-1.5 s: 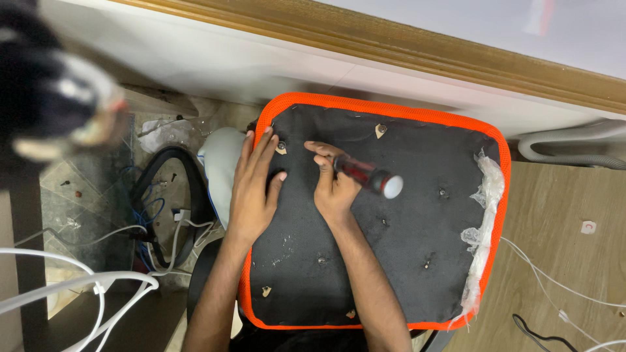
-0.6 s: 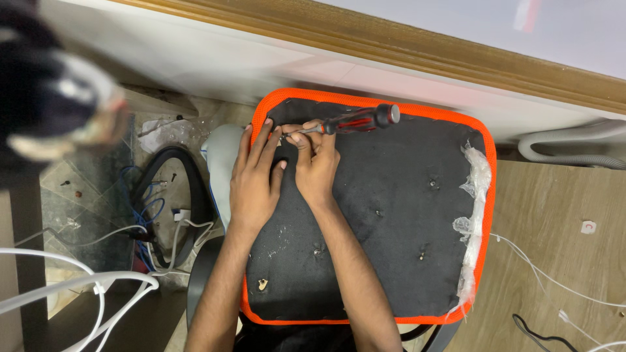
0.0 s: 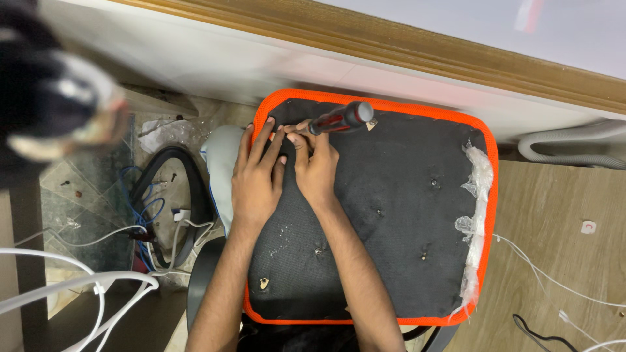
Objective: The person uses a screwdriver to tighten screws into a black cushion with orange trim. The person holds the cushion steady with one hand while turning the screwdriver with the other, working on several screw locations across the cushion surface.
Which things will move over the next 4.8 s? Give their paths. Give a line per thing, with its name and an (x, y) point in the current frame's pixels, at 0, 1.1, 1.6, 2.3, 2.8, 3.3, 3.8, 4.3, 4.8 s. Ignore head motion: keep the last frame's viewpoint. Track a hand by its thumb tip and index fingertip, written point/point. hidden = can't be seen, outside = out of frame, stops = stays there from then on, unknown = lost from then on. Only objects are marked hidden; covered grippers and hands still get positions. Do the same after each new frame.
red and black screwdriver: (335, 121) (364, 128) (362, 153) (372, 157) (372, 172) (357, 177) (370, 169) (387, 155) (370, 158)
black cushion with orange trim: (366, 209) (372, 216) (375, 219) (380, 221) stops
left hand: (283, 160)/(283, 129) (290, 153)/(288, 131) (287, 155)/(284, 144) (295, 159)/(297, 140) (293, 159)/(294, 143) (285, 159)/(282, 144) (285, 162)/(282, 149) (278, 160)/(282, 148) (285, 165)/(286, 153)
right hand: (297, 133)/(299, 127) (305, 141)/(313, 133) (304, 150)/(312, 144) (313, 152)/(322, 146) (316, 156)/(323, 151) (308, 158)/(312, 154) (315, 156)/(320, 151) (331, 154)/(334, 149) (315, 156)/(319, 151)

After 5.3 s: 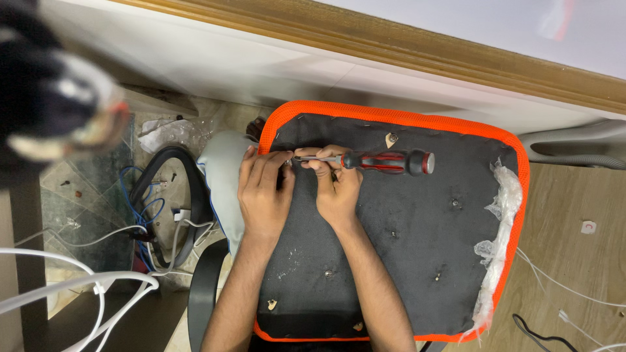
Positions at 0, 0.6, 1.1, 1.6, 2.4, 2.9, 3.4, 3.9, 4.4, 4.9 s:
red and black screwdriver: (370, 161) (370, 150) (341, 159) (358, 145) (304, 136) (342, 164) (319, 166) (323, 159) (322, 160) (308, 178)
left hand: (288, 166)/(287, 155) (286, 161)/(276, 138) (286, 161)/(264, 130) (288, 161)/(280, 133) (285, 165)/(281, 143) (289, 163)/(285, 149) (287, 161)/(281, 153) stops
right hand: (315, 158)/(318, 154) (310, 153)/(317, 146) (300, 156)/(301, 154) (301, 158)/(309, 147) (288, 158)/(295, 151) (292, 159)/(296, 154) (284, 162)/(289, 157) (293, 162)/(283, 142) (295, 161)/(288, 156) (290, 163)/(288, 154)

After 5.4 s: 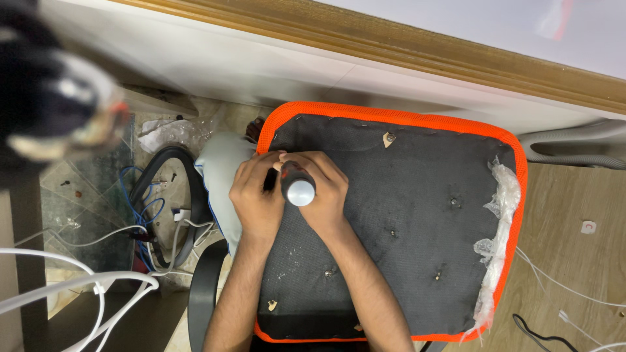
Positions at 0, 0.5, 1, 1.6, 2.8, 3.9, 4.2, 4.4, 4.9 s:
red and black screwdriver: (296, 183) (338, 164) (331, 169) (337, 167) (326, 161) (336, 160) (314, 165) (307, 179) (292, 172)
right hand: (280, 166)/(283, 159) (296, 163)/(291, 152) (294, 164)/(293, 159) (295, 162)/(290, 149) (294, 160)/(285, 155) (283, 160)/(291, 153) (285, 162)/(281, 154) (284, 165)/(281, 155) (280, 161)/(283, 157)

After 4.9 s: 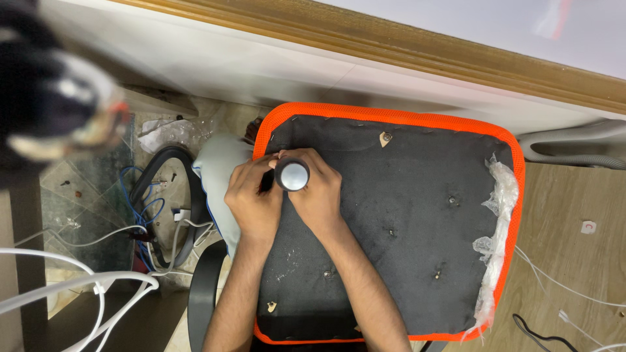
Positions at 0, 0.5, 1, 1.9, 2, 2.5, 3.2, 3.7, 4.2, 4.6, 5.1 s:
red and black screwdriver: (291, 173) (331, 167) (334, 163) (335, 157) (317, 166) (338, 148) (297, 172) (335, 156) (308, 162) (287, 182) (311, 153)
left hand: (281, 166)/(275, 160) (281, 167)/(276, 161) (283, 166)/(277, 157) (280, 166)/(276, 159) (279, 166)/(275, 161) (277, 167)/(276, 164) (277, 168)/(257, 143) (280, 169)/(262, 145) (279, 169)/(262, 144) (280, 166)/(263, 145) (278, 169)/(258, 143)
right hand: (279, 162)/(282, 158) (288, 159)/(281, 155) (284, 160)/(286, 156) (286, 160)/(286, 156) (280, 162)/(280, 156) (293, 156)/(286, 144) (282, 165)/(280, 159) (280, 162)/(284, 155) (282, 163)/(280, 159) (270, 163)/(280, 161) (285, 161)/(277, 154)

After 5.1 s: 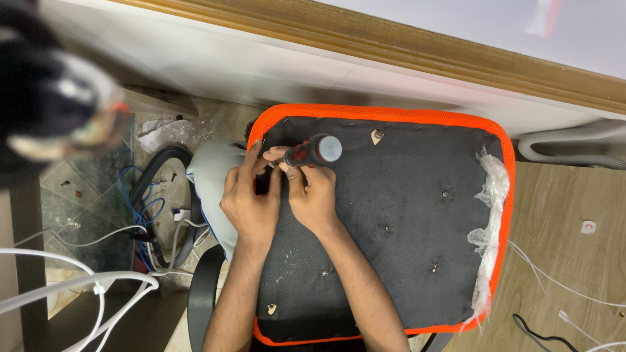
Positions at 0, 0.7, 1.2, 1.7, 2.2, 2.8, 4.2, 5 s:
red and black screwdriver: (308, 154) (321, 144) (301, 158) (318, 142) (296, 161) (315, 179) (313, 171) (283, 157)
left hand: (276, 170)/(255, 143) (275, 167)/(270, 157) (274, 170)/(266, 155) (272, 168)/(267, 159) (268, 169)/(260, 158) (264, 174)/(254, 153) (274, 172)/(243, 140) (276, 171)/(259, 142)
right hand: (283, 161)/(274, 154) (283, 159)/(281, 147) (279, 164)/(276, 156) (281, 160)/(279, 146) (273, 164)/(268, 159) (266, 170)/(277, 166) (278, 167)/(271, 159) (280, 162)/(284, 160)

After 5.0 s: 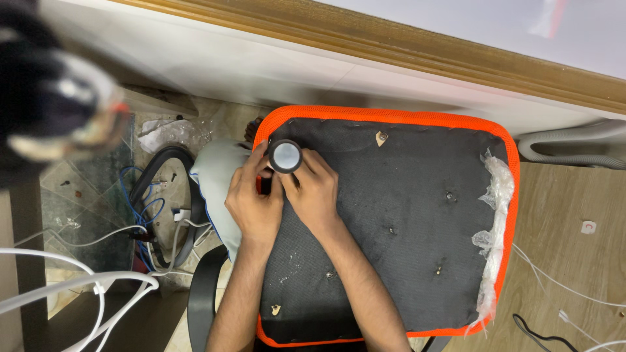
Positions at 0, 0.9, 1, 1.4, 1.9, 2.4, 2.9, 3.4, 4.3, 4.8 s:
red and black screwdriver: (284, 157) (312, 168) (313, 170) (320, 176) (324, 153) (276, 149) (299, 139) (270, 159) (309, 152) (323, 147)
left hand: (277, 171)/(260, 142) (275, 171)/(263, 144) (277, 171)/(265, 144) (276, 172)/(271, 146) (274, 172)/(255, 140) (272, 173)/(257, 146) (270, 171)/(258, 144) (269, 175)/(244, 142) (273, 172)/(238, 137) (275, 170)/(244, 139)
right hand: (281, 162)/(285, 160) (271, 168)/(275, 163) (273, 168)/(275, 163) (273, 167)/(277, 160) (285, 164)/(280, 156) (275, 164)/(280, 161) (274, 165)/(275, 150) (278, 163)/(275, 158) (278, 161)/(276, 158) (281, 161)/(278, 151)

